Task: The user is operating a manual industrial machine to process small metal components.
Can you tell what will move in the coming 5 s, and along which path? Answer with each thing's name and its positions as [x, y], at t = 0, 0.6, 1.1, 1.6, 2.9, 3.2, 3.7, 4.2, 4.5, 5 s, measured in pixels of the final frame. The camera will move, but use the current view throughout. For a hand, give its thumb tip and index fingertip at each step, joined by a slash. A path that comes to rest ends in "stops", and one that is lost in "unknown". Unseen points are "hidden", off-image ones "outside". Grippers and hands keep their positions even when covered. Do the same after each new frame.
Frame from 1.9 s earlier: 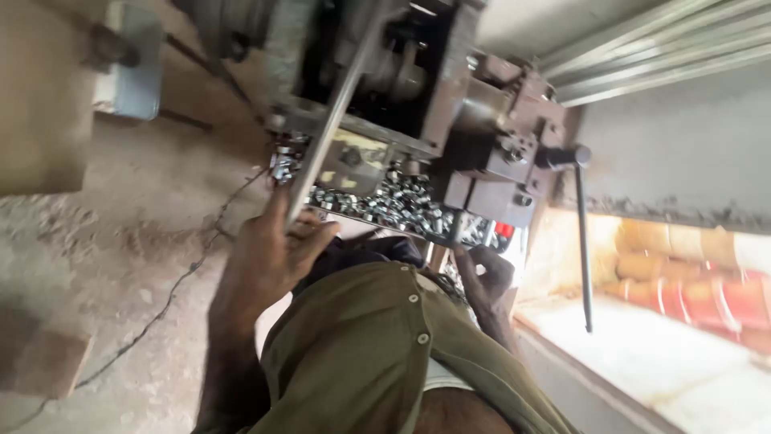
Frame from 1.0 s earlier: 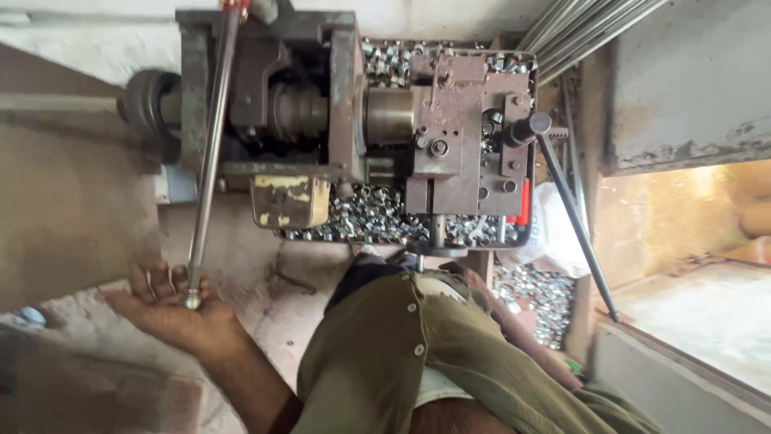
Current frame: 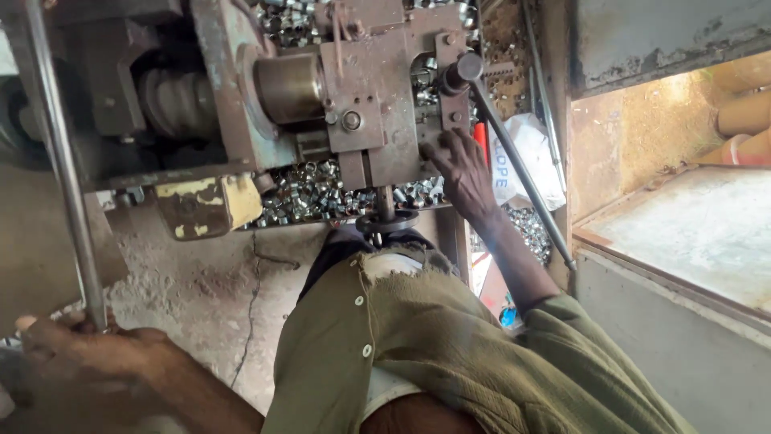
long steel lever: [65, 163] [45, 190] [29, 193] [33, 209] [39, 243] [36, 240] [17, 242] [17, 234] [13, 232] [4, 240]
left hand: [29, 333]/[55, 324] [16, 365]/[56, 359] [13, 373]/[62, 368] [36, 382]/[81, 376] [53, 389]/[89, 383] [55, 385]/[92, 377] [45, 391]/[90, 385] [22, 371]/[72, 366] [31, 376]/[69, 367] [30, 385]/[64, 372]
right hand: [441, 163]/[429, 148] [438, 147]/[429, 136] [380, 85]/[375, 67] [367, 78]/[373, 57] [311, 84]/[341, 62] [303, 77]/[324, 52] [355, 62]/[357, 53] outside outside outside

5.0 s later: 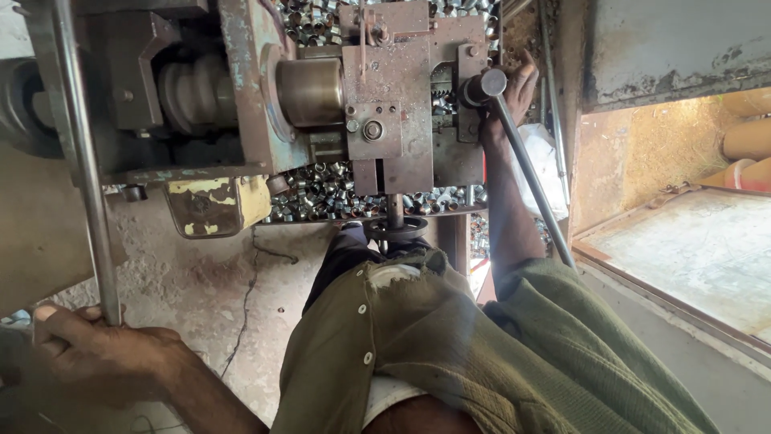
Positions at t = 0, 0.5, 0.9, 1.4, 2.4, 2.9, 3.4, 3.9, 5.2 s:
long steel lever: [84, 151] [86, 153] [97, 164] [139, 117] [195, 119] [163, 114] [155, 117] [112, 137] [76, 171]
black handwheel: [396, 227] [396, 227] [396, 227] [396, 227] [396, 227] [396, 227] [396, 227] [407, 218] [413, 241]
left hand: [51, 319]/[79, 308] [46, 320]/[82, 312] [57, 314]/[87, 311] [52, 236]/[74, 237] [180, 247]/[170, 219] [175, 255]/[150, 218] [188, 265]/[152, 223] [55, 268]/[82, 268] outside
right hand: [523, 75]/[519, 53] [524, 135]/[538, 119] [512, 118]/[502, 105] [446, 231]/[439, 230] [357, 132]/[361, 119] [364, 165]/[360, 134] [393, 251]/[389, 238] [385, 231]/[386, 231] [389, 246]/[390, 237]

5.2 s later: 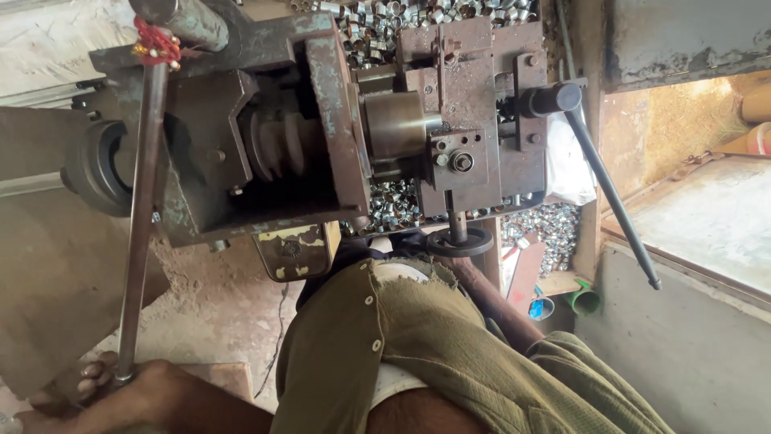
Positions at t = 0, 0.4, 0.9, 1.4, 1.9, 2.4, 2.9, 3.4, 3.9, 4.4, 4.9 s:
left hand: [22, 419]/[29, 386] [36, 415]/[27, 380] [43, 417]/[42, 385] unknown
right hand: [431, 246]/[430, 237] [436, 252]/[424, 248] [449, 250]/[447, 243] [469, 246]/[443, 258] [496, 240]/[472, 244] [510, 233]/[486, 249] [461, 236]/[456, 235] [455, 265]/[449, 261] [487, 256]/[471, 263] [508, 253]/[490, 255] [512, 247]/[498, 254]

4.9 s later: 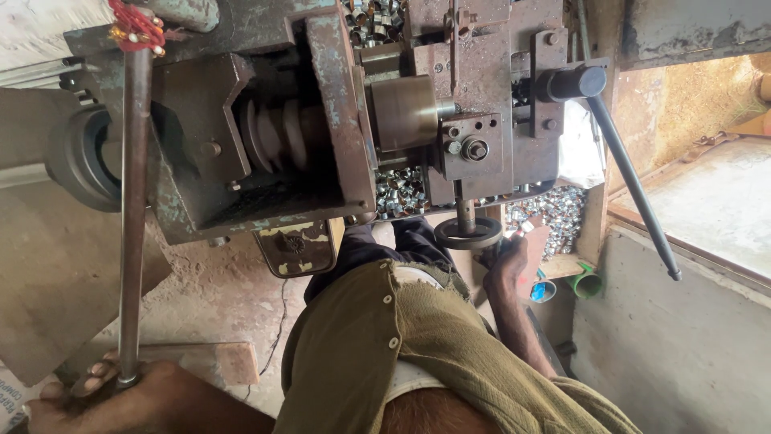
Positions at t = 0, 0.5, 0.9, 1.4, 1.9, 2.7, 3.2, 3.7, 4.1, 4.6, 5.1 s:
long steel lever: [133, 215] [132, 217] [127, 215] [152, 208] [129, 213] [131, 210] [131, 209] [129, 207] [152, 209] stops
left hand: [47, 426]/[50, 377] [46, 416]/[50, 383] [89, 391]/[37, 391] [123, 362]/[65, 393] [32, 417]/[74, 376] [37, 409]/[73, 374] [86, 380]/[29, 386] [57, 396]/[58, 380] [140, 353]/[74, 402] [135, 361]/[78, 396] [134, 355]/[79, 388]
right hand: [518, 235]/[503, 242] [457, 231]/[448, 239] [454, 248]/[446, 236] [450, 231]/[441, 231] [446, 237]/[445, 230] [520, 227]/[486, 251] [451, 236]/[449, 233] [437, 242]/[433, 233] [445, 233]/[441, 234] stops

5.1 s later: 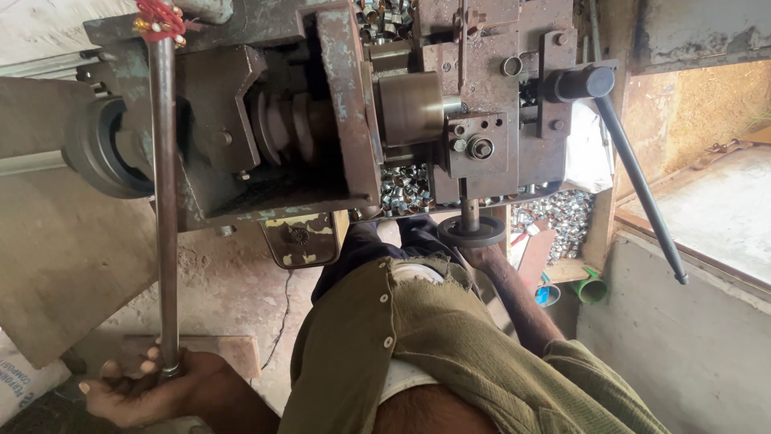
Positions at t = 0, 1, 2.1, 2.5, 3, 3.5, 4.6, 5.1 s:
long steel lever: [167, 203] [148, 211] [157, 212] [158, 212] [157, 205] stops
left hand: [148, 348]/[96, 380] [64, 414]/[73, 373] [67, 393]/[88, 367] [106, 364]/[60, 392] [123, 352]/[65, 396] [72, 404]/[68, 369] [119, 346]/[62, 386] [124, 346]/[70, 392]
right hand: [450, 235]/[448, 236] [476, 245]/[469, 247] [478, 241]/[459, 245] [485, 262]/[474, 253] [461, 242]/[456, 242] [466, 245]/[460, 238] [467, 242]/[462, 238] [470, 249]/[460, 236]

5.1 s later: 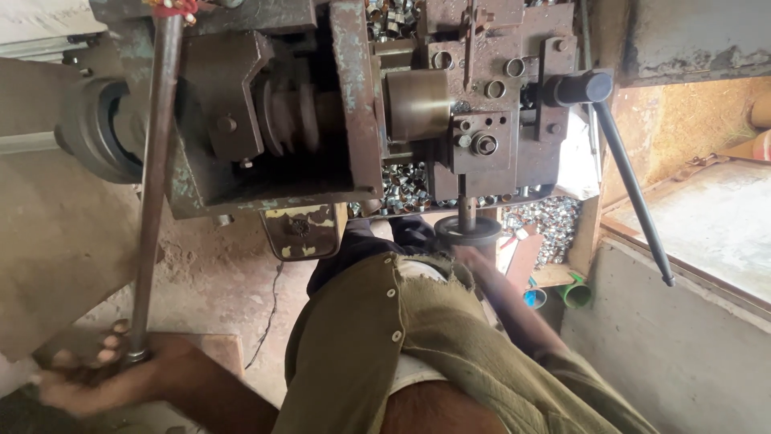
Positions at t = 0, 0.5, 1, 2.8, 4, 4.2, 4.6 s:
left hand: [107, 331]/[47, 378] [63, 386]/[44, 352] [91, 351]/[31, 372] [93, 355]/[40, 372] [50, 397]/[69, 353] [51, 398]/[69, 355] [103, 343]/[46, 374]
right hand: [463, 245]/[454, 233] [464, 246]/[458, 236] [490, 237]/[472, 242] [492, 231]/[490, 218] [521, 225]/[502, 255] [510, 228]/[486, 251] [482, 238]/[473, 235]

